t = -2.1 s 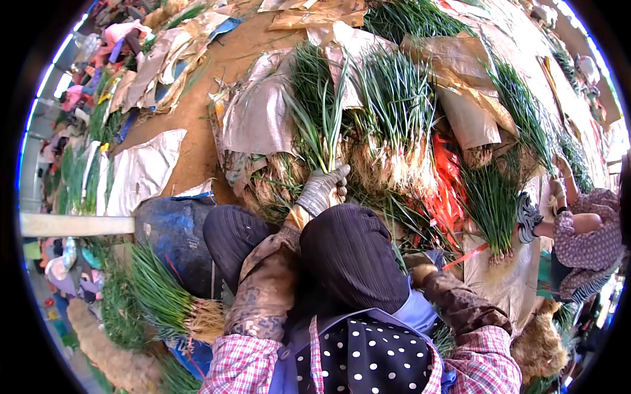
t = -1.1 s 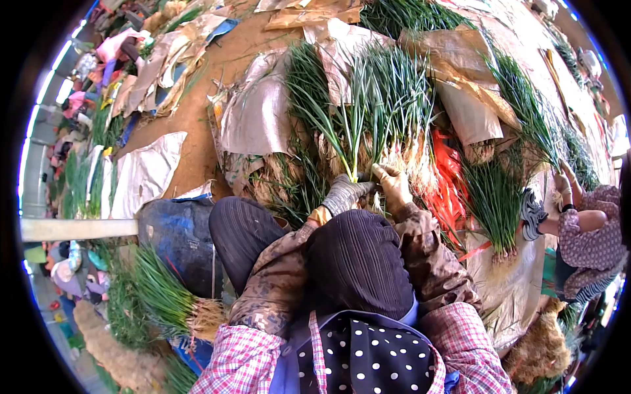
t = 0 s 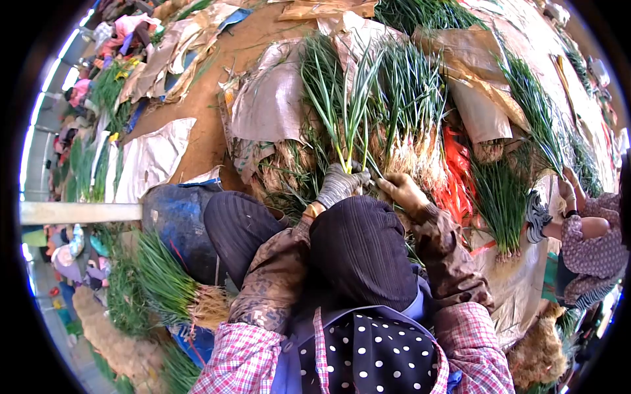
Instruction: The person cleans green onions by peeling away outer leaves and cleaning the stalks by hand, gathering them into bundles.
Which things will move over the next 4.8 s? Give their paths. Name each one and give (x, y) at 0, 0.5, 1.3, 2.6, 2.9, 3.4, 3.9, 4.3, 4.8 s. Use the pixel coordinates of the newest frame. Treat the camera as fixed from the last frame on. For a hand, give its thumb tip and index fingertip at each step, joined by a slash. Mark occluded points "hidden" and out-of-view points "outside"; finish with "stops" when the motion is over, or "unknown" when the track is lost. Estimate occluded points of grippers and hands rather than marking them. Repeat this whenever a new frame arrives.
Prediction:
bunch of green onions: (343, 126) (342, 126) (346, 131) (352, 130) (350, 128) (312, 113) (348, 129) (338, 127) (338, 122)
left hand: (368, 176)/(362, 173) (365, 173)/(361, 169) (363, 179)/(357, 178) (369, 168)/(366, 169) (368, 172)/(361, 176) (360, 148)/(358, 147) (371, 172)/(363, 177) (365, 170)/(357, 175) (363, 168)/(357, 164)
right hand: (378, 183)/(379, 184) (383, 198)/(386, 167) (365, 200)/(372, 194) (365, 195)/(372, 186) (373, 153)/(370, 155) (405, 147)/(409, 148) (364, 185)/(368, 186) (367, 154)/(365, 156) (393, 199)/(399, 198)

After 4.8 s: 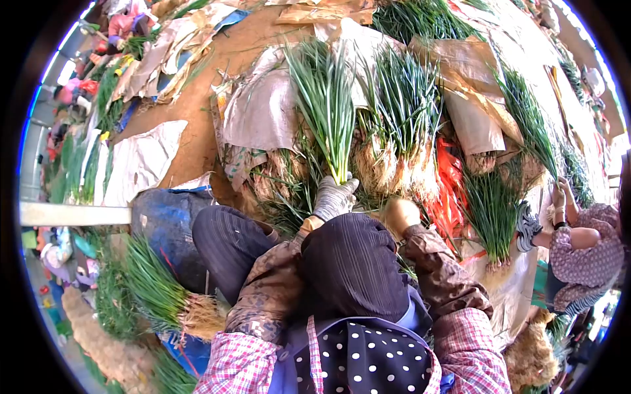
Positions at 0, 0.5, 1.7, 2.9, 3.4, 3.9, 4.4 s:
bunch of green onions: (333, 133) (348, 139) (337, 140) (339, 141) (346, 142) (335, 140) (320, 120)
left hand: (357, 181)/(351, 177) (371, 188)/(366, 185) (363, 187)/(356, 180) (367, 185)/(364, 179) (369, 186)/(361, 186) (362, 185)/(358, 181) (363, 163)/(363, 155)
right hand: (386, 211)/(391, 210) (380, 173)/(385, 172) (402, 157)/(408, 155) (399, 167)/(402, 166) (372, 188)/(370, 176) (377, 178)/(369, 182) (389, 162)/(396, 158)

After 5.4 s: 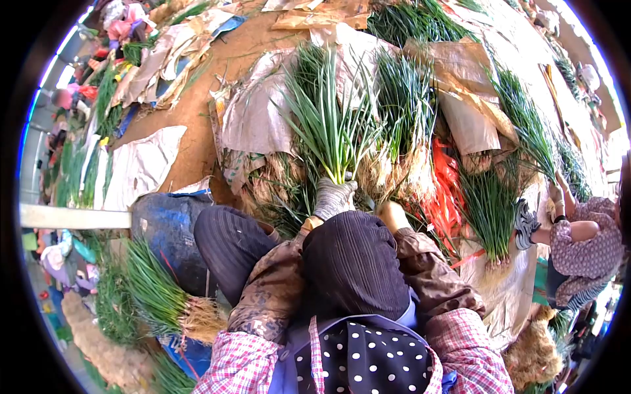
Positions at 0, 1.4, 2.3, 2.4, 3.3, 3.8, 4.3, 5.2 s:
bunch of green onions: (333, 136) (344, 143) (338, 143) (337, 144) (335, 144) (352, 143) (342, 142) (346, 146)
left hand: (355, 182)/(350, 177) (370, 183)/(364, 178) (364, 185)/(355, 182) (361, 185)/(353, 183) (363, 180)/(358, 176) (375, 187)/(371, 187) (367, 185)/(361, 181) (368, 184)/(367, 181)
right hand: (374, 213)/(377, 214) (375, 196)/(375, 198) (359, 154)/(360, 154) (361, 155)/(362, 157) (424, 166)/(435, 160) (372, 217)/(370, 208) (378, 175)/(372, 174) (367, 196)/(372, 195)

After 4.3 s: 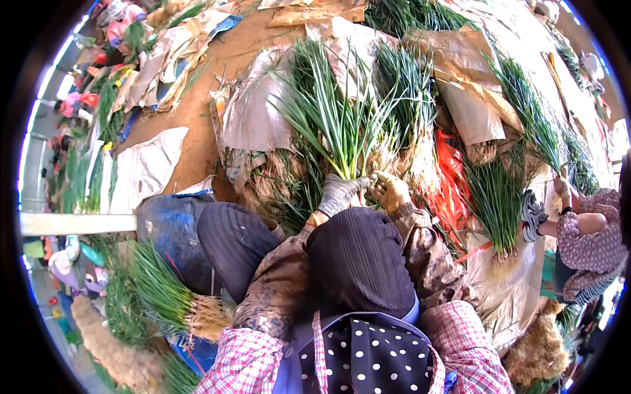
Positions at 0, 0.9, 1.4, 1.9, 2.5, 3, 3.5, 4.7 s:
bunch of green onions: (341, 136) (345, 140) (330, 137) (347, 138) (333, 129) (336, 133) (346, 136) (325, 137)
right hand: (379, 169)/(374, 168) (369, 190)/(375, 189) (421, 145)/(426, 150) (375, 190)/(375, 188) (376, 191)/(384, 193) (398, 139)/(403, 142) (374, 173)/(363, 179) (381, 156)/(389, 160)

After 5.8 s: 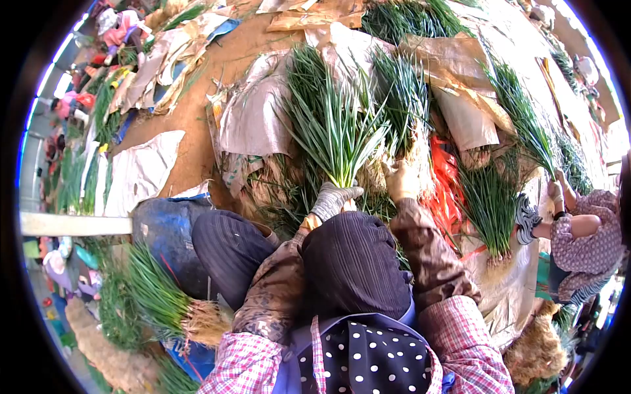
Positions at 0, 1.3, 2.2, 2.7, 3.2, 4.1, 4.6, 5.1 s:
bunch of green onions: (338, 146) (297, 115) (337, 148) (333, 146) (277, 129) (335, 150) (331, 147) (337, 144)
left hand: (360, 189)/(355, 185) (333, 159)/(338, 153) (359, 186)/(356, 182) (359, 183)/(359, 178) (320, 161)/(323, 145) (359, 191)/(359, 184) stops
right hand: (383, 165)/(395, 171) (374, 229)/(377, 227) (368, 172)/(362, 179) (359, 168)/(353, 160) (371, 240)/(376, 237) (370, 173)/(360, 176) (361, 178)/(358, 179) (356, 184)/(356, 187)

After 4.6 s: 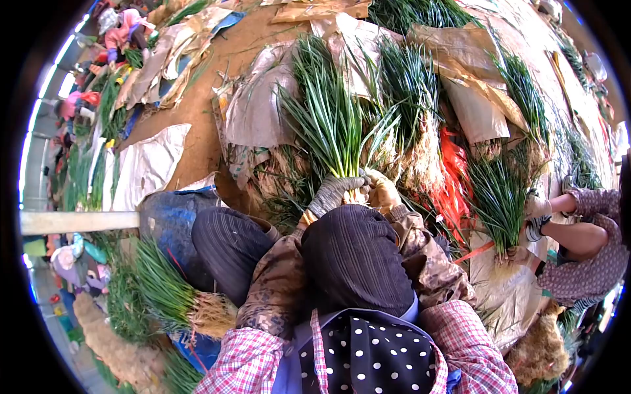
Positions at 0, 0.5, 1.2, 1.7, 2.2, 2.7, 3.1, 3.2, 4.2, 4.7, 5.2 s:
bunch of green onions: (337, 138) (344, 135) (322, 127) (346, 138) (338, 139) (304, 119) (334, 134) (343, 136) (336, 138) (345, 139) (346, 136)
left hand: (362, 181)/(364, 174) (363, 183)/(362, 177) (359, 171)/(357, 162) (370, 185)/(371, 179) (362, 184)/(360, 176) (342, 156)/(347, 146) (363, 181)/(365, 172) (366, 180)/(369, 172) (362, 176)/(363, 167) (367, 182)/(367, 179) (367, 183)/(366, 172)
right hand: (368, 170)/(365, 170) (363, 176)/(363, 179) (396, 195)/(401, 191) (368, 204)/(367, 200) (366, 167)/(368, 167) (392, 169)/(396, 161) (375, 181)/(377, 179) (369, 204)/(368, 195) (386, 143)/(388, 146) (387, 180)/(376, 181) (376, 164)/(370, 167)

